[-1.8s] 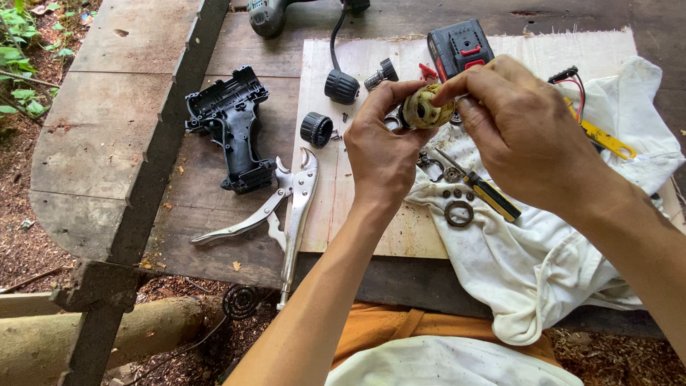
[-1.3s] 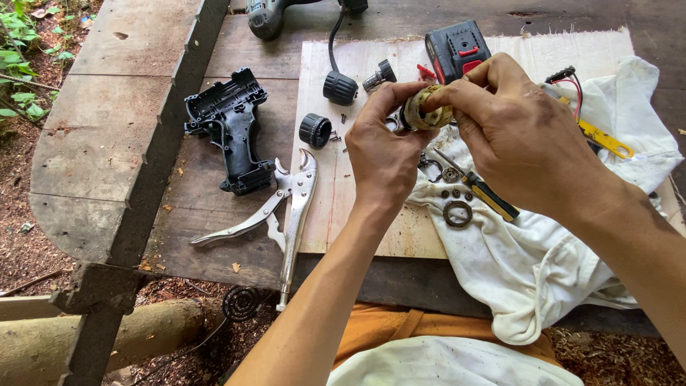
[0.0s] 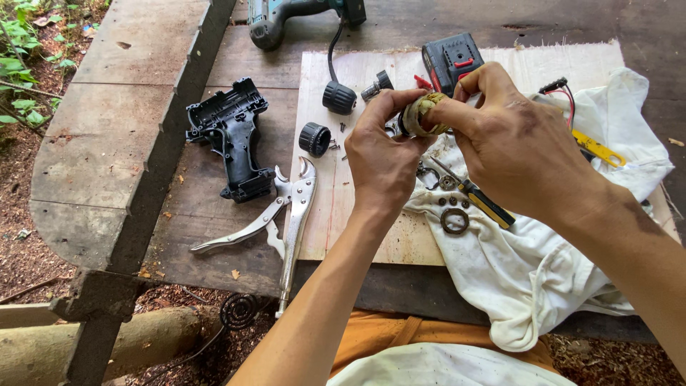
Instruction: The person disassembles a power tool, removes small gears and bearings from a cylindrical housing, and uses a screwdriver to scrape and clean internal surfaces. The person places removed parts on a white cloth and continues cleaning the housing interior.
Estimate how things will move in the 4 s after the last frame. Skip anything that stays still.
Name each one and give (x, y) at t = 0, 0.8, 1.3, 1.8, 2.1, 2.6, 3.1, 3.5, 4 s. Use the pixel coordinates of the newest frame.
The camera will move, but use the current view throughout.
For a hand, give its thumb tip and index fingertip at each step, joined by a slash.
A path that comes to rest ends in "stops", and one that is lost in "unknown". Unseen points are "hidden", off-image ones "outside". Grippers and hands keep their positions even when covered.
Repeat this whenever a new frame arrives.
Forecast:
greasy cylindrical gearbox housing: (424, 114) (427, 112) (420, 115) (392, 112) stops
stained white cloth: (536, 242) (536, 242) (536, 242) (536, 242) (536, 242) (538, 230) (545, 230) (537, 232) (541, 224)
left hand: (439, 130)/(423, 93) (441, 128)/(425, 91) (439, 132)/(418, 97) (421, 131)/(392, 90) (413, 136)/(391, 96) (411, 134)/(387, 93) stops
right hand: (458, 126)/(433, 114) (462, 120)/(435, 108) (464, 110)/(436, 107) (489, 111)/(485, 103) (460, 170)/(457, 164) (399, 202)/(415, 190) (398, 210)/(403, 203) (400, 203)/(406, 193) (415, 178)/(439, 157)

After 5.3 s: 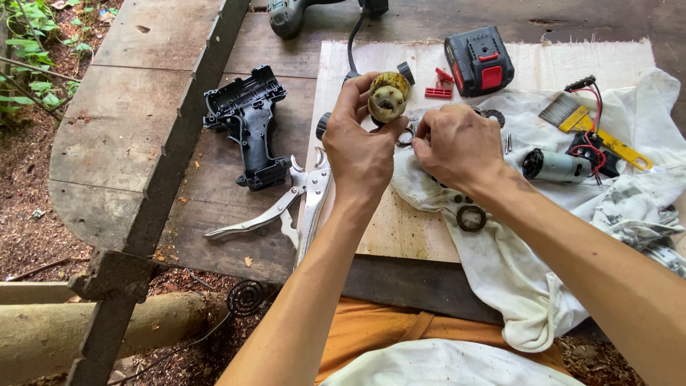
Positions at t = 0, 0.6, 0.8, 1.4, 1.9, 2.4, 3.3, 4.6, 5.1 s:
greasy cylindrical gearbox housing: (388, 98) (389, 102) (392, 102) (405, 115) (402, 114) (416, 108) (419, 112) (415, 118) (420, 119)
small metal ring: (404, 137) (409, 131) (428, 114) (473, 143) (469, 149) stops
left hand: (408, 118)/(384, 79) (410, 121)/(386, 84) (412, 124)/(388, 87) (418, 134)/(407, 100) (415, 131)/(405, 100) (429, 131)/(416, 93) (435, 134)/(419, 94) (430, 138)/(415, 100) (434, 139)/(422, 101)
right hand: (419, 141)/(427, 140) (420, 119)/(426, 123) (448, 106)/(445, 116) (483, 133)/(496, 133) (469, 132)/(484, 110) (466, 132)/(490, 111) (490, 112)/(494, 90) (440, 179)/(444, 162) (438, 165)/(454, 158)

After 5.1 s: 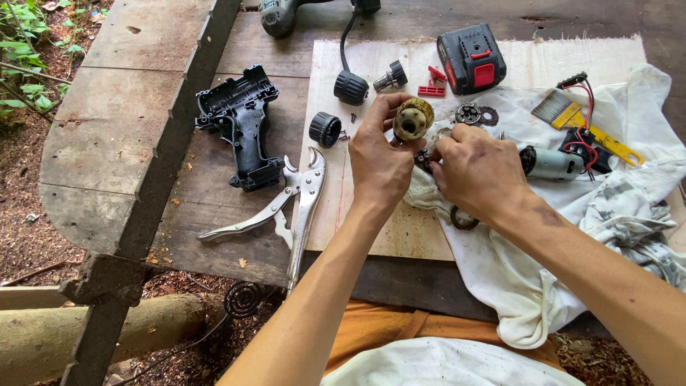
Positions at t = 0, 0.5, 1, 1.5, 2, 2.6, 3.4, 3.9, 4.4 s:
greasy cylindrical gearbox housing: (413, 119) (418, 117) (426, 120) (427, 118) (430, 118) (432, 118) (430, 116) (413, 105) (416, 112)
left hand: (426, 138)/(415, 101) (434, 135)/(419, 97) (442, 129)/(430, 94) (444, 133)/(430, 93) (444, 134)/(432, 93) (450, 135)/(434, 94) (449, 133)/(431, 93) (432, 125)/(410, 86) (434, 129)/(415, 92)
right hand: (431, 165)/(447, 157) (453, 132)/(462, 136) (450, 116)/(432, 114) (462, 121)/(440, 111) (466, 114)/(436, 111) (467, 119)/(438, 113) (496, 90)/(455, 86) (492, 155)/(495, 134) (460, 162)/(461, 133)

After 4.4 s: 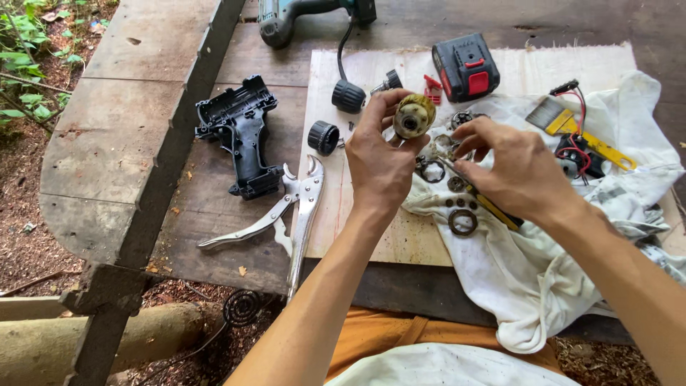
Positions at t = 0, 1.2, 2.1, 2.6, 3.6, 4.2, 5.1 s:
greasy cylindrical gearbox housing: (414, 116) (405, 143) (397, 137) (392, 131) (398, 135) (401, 138) (408, 146)
small metal ring: (458, 151) (461, 147) (444, 110) (433, 131) stops
left hand: (431, 133)/(412, 96) (422, 156)/(408, 125) (416, 150)/(397, 121) (411, 146)/(390, 118) (416, 151)/(397, 121) (416, 152)/(400, 122) (425, 158)/(409, 127)
right hand: (457, 164)/(458, 136) (472, 146)/(480, 122) (451, 111)/(459, 87) (444, 136)/(450, 111) (461, 132)/(478, 92) (496, 106)/(503, 88) (479, 202)/(488, 168)

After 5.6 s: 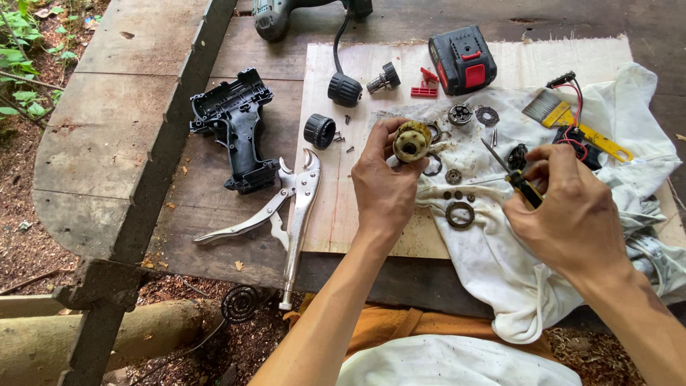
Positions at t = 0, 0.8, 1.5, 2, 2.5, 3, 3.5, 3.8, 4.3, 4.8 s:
greasy cylindrical gearbox housing: (412, 142) (414, 147) (404, 142) (398, 140) (397, 136) (405, 142) (406, 147) (406, 148) (404, 154) (418, 147)
black and yellow screwdriver: (523, 187) (535, 204) stops
stained white cloth: (514, 257) (541, 235) (532, 228) (532, 228) (534, 233) (532, 230) (528, 247) stops
left hand: (428, 157)/(413, 126) (433, 163)/(416, 129) (422, 157)/(404, 124) (416, 156)/(398, 126) (414, 152)/(397, 122) (417, 157)/(405, 125) (418, 162)/(407, 128) (420, 161)/(408, 129) (418, 167)/(404, 135) (433, 158)/(422, 126)
right hand: (513, 191)/(535, 160) (457, 263)/(481, 230) (461, 282)/(468, 241) (455, 277)/(468, 240) (416, 215)/(419, 184) (409, 225)/(412, 205) (448, 181)/(466, 160) (451, 185)/(467, 157) (480, 169)/(496, 145) (458, 183)/(467, 179)

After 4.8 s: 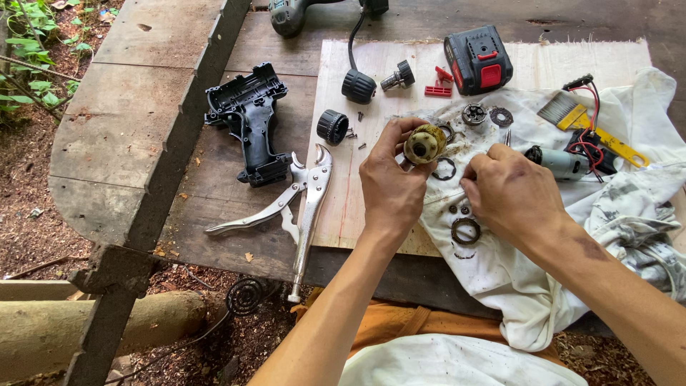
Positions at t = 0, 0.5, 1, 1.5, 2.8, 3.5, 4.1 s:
greasy cylindrical gearbox housing: (424, 145) (435, 138) (450, 135) (452, 131) (450, 134) (447, 125) (439, 122)
black and yellow screwdriver: (542, 203) (542, 203) (542, 203) (542, 203) (542, 203) (542, 203) (531, 186)
left hand: (439, 156)/(429, 124) (450, 150)/(437, 116) (466, 138)/(456, 111) (468, 139)/(455, 108) (467, 144)/(455, 111) (458, 138)/(447, 104) (452, 136)/(440, 102)
right hand: (464, 182)/(473, 178) (471, 162)/(485, 168) (461, 143)/(472, 125) (479, 145)/(464, 136) (479, 147)/(466, 130) (512, 158)/(512, 152) (531, 160)/(538, 152)

